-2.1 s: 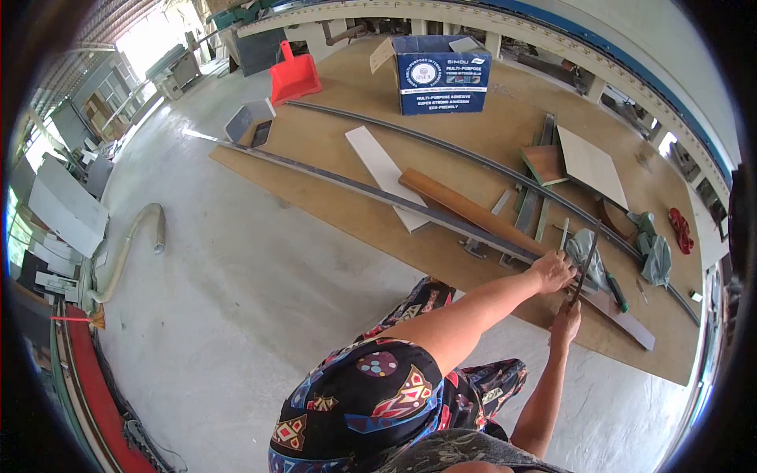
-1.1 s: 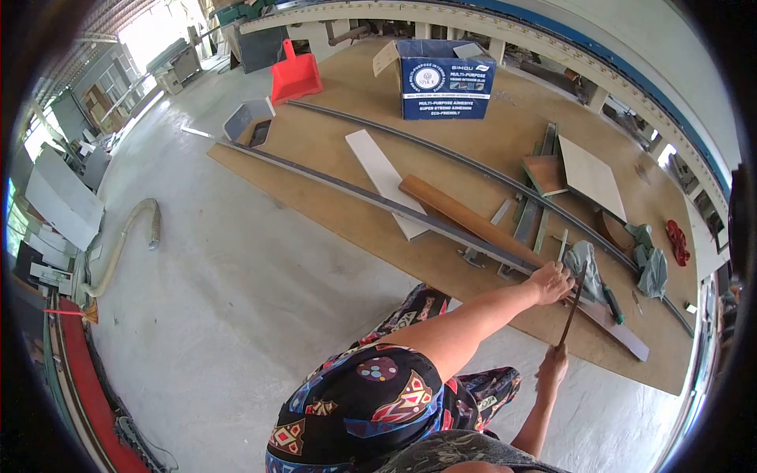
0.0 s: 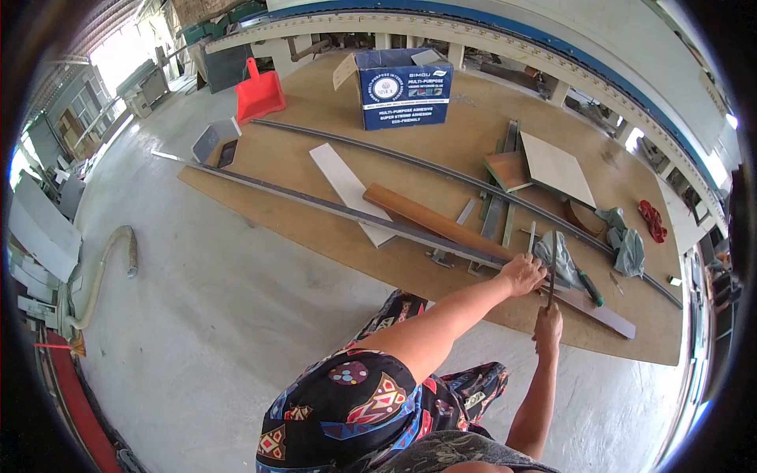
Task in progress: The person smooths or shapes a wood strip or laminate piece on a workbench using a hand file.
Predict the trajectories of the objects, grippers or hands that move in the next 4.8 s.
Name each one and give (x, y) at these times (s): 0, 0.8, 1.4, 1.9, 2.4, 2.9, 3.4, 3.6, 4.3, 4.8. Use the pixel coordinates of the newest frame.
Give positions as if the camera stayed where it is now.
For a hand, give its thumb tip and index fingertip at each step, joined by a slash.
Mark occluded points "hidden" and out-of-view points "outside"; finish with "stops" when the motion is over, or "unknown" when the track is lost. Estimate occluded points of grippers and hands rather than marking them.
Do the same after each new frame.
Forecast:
long thin dark hand file: (552, 273) (553, 274) (547, 305) (549, 295) (553, 275) (544, 311) (547, 299) (543, 313) (543, 312) (553, 276)
right hand: (542, 308)/(543, 314) (541, 309)/(541, 315) (531, 340)/(534, 344) (530, 334)/(533, 339) (542, 308)/(543, 313) (528, 341)/(531, 346) (530, 335)/(533, 338) (526, 349)/(528, 354) (527, 345)/(529, 349) (542, 304)/(544, 310)

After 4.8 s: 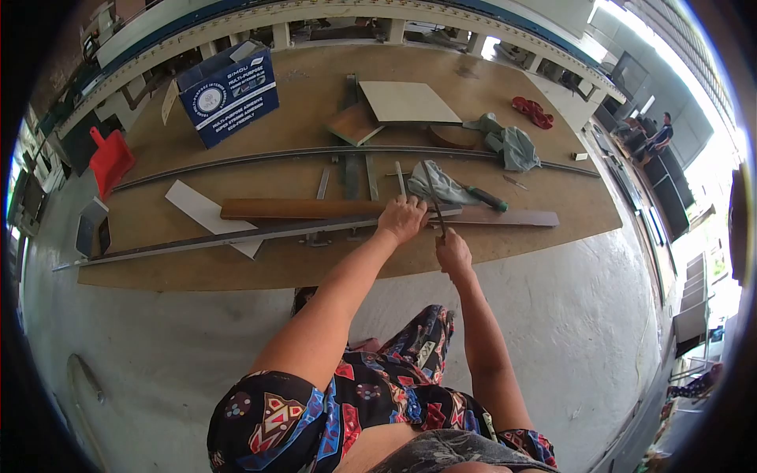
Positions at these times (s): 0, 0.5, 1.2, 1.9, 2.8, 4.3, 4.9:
long thin dark hand file: (436, 206) (444, 247) (443, 234) (438, 209) (436, 204) (445, 243) (444, 236)
right hand: (438, 237)/(444, 241) (443, 286)/(448, 288) (443, 277)/(448, 279) (440, 250)/(444, 252) (437, 238)/(443, 242) (446, 283)/(452, 285) (443, 278)/(449, 280)

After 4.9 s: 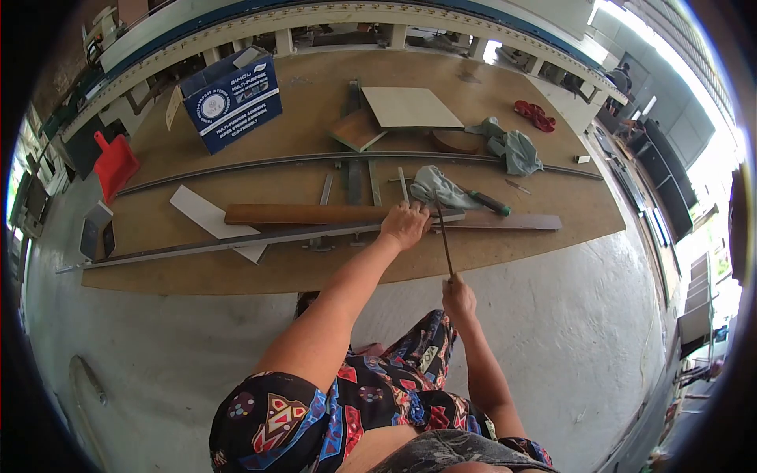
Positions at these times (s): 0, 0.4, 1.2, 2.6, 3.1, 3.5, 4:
long thin dark hand file: (446, 241) (440, 218) (444, 234) (437, 206) (447, 249) (439, 209) (447, 250)
right hand: (446, 283)/(451, 284) (443, 258)/(448, 262) (445, 275)/(451, 276) (440, 241)/(446, 243) (448, 287)/(452, 290) (441, 247)/(446, 251) (448, 291)/(452, 293)

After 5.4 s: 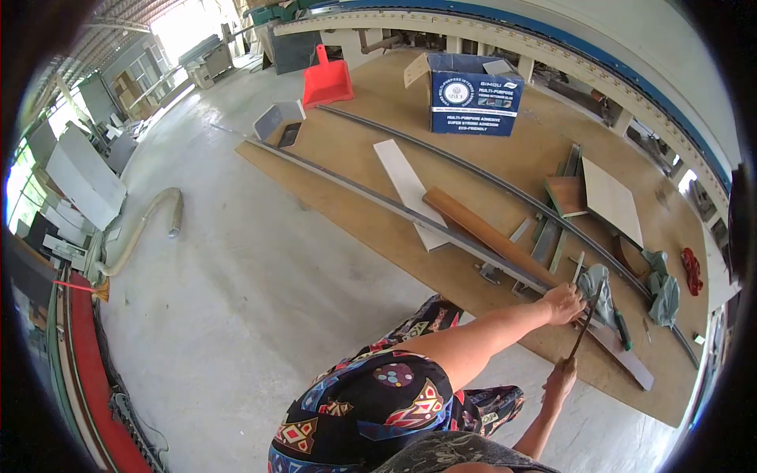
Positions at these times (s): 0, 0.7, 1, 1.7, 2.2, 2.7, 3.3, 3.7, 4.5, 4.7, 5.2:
long thin dark hand file: (587, 324) (588, 317) (577, 344) (578, 343) (580, 340) (591, 312) (587, 325) (578, 339) stops
right hand: (561, 361)/(560, 367) (567, 353)/(565, 357) (552, 377)/(550, 384) (554, 377)/(552, 382) (555, 372)/(553, 377) (568, 347)/(567, 353) (564, 362)/(564, 367) (554, 374)/(553, 378) stops

